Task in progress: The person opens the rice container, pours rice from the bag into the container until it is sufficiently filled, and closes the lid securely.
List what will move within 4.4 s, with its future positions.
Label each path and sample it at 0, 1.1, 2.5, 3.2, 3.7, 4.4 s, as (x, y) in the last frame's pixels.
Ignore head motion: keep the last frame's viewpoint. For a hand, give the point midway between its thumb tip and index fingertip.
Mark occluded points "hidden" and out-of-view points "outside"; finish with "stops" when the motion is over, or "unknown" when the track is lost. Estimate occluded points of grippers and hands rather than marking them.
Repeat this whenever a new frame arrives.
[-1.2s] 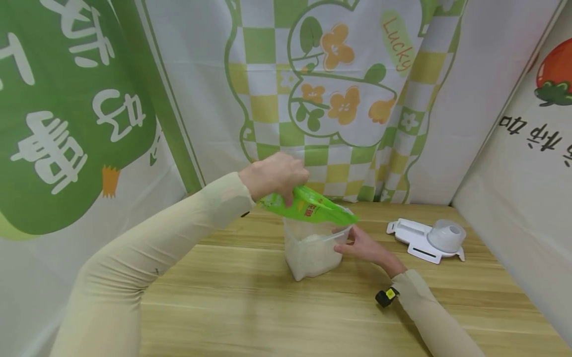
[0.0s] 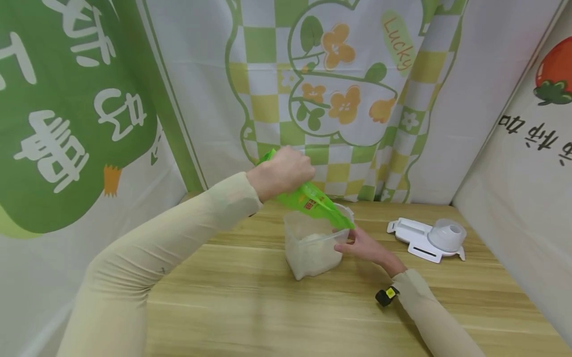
green rice bag: (306, 198) (302, 196) (294, 209) (253, 210) (245, 226) (238, 237)
left hand: (284, 177) (276, 178) (270, 199) (233, 211) (226, 222) (218, 231)

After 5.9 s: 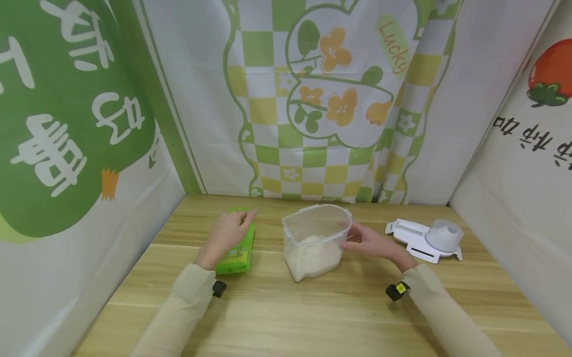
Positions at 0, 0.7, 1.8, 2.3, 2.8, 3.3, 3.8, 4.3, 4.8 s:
white lid with clear measuring cup: (426, 239) (426, 239) (426, 239) (426, 239) (426, 239) (422, 238) (419, 233) (402, 218) (381, 205)
left hand: (244, 221) (278, 223) (293, 233) (292, 233) (292, 233) (292, 237) stops
right hand: (331, 233) (336, 232) (374, 215) (396, 210) (414, 216) (423, 223) (423, 218) (410, 203) (394, 189)

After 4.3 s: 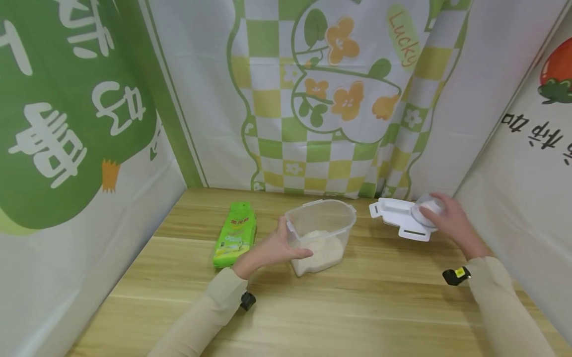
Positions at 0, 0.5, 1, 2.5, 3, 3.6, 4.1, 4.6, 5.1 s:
clear plastic rice container: (319, 236) (319, 236) (320, 236) (319, 248) (319, 250) stops
white lid with clear measuring cup: (408, 216) (388, 202) (368, 197) (325, 210) (320, 213) stops
left hand: (293, 234) (293, 234) (293, 234) (300, 230) (301, 233) (301, 233) (301, 233) (300, 234) (284, 221)
right hand: (415, 200) (399, 185) (378, 178) (333, 186) (328, 190) (327, 193) (328, 195) (325, 199) (326, 200)

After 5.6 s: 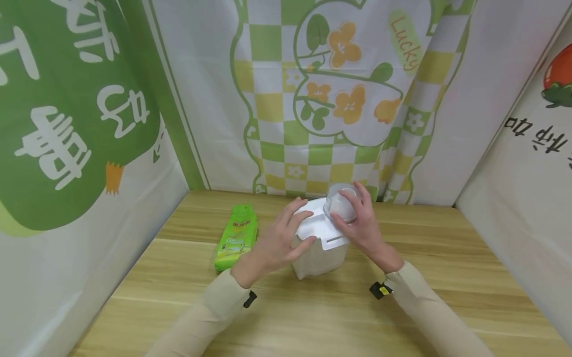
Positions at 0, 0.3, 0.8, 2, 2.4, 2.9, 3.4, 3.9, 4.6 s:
left hand: (305, 225) (317, 228) (318, 233) stops
right hand: (327, 204) (332, 203) (340, 205) (338, 218) stops

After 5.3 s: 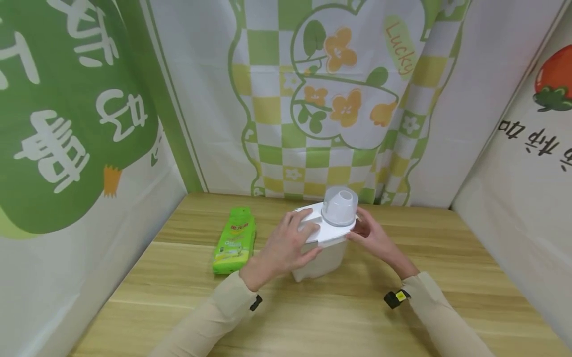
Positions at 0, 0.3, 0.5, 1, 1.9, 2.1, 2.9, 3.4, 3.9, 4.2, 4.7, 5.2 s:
left hand: (311, 237) (311, 238) (313, 237) (314, 237) (308, 233) (307, 232) (289, 218) (291, 223) (291, 225) (291, 225) (305, 236) (304, 236)
right hand: (338, 218) (341, 207) (341, 206) (346, 206) (349, 215) (350, 215) (334, 230) (333, 232) (331, 237) stops

